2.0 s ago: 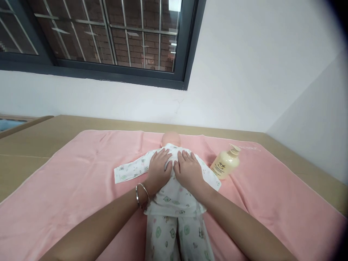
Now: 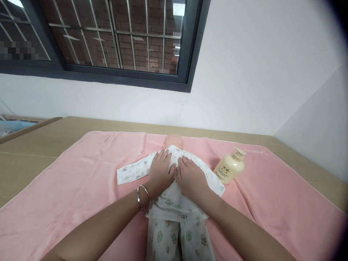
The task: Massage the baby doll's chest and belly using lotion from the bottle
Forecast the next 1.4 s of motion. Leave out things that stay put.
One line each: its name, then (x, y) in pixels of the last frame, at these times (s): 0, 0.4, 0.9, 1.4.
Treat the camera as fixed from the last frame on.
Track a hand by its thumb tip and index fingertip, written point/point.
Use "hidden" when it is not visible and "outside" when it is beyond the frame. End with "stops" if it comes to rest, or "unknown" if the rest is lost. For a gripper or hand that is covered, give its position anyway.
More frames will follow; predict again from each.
left hand: (173, 164)/(174, 154) (173, 165)/(177, 157) (168, 162)/(167, 149) (167, 163)/(165, 148)
right hand: (179, 166)/(178, 158) (177, 163)/(179, 153) (174, 165)/(174, 151) (174, 169)/(169, 159)

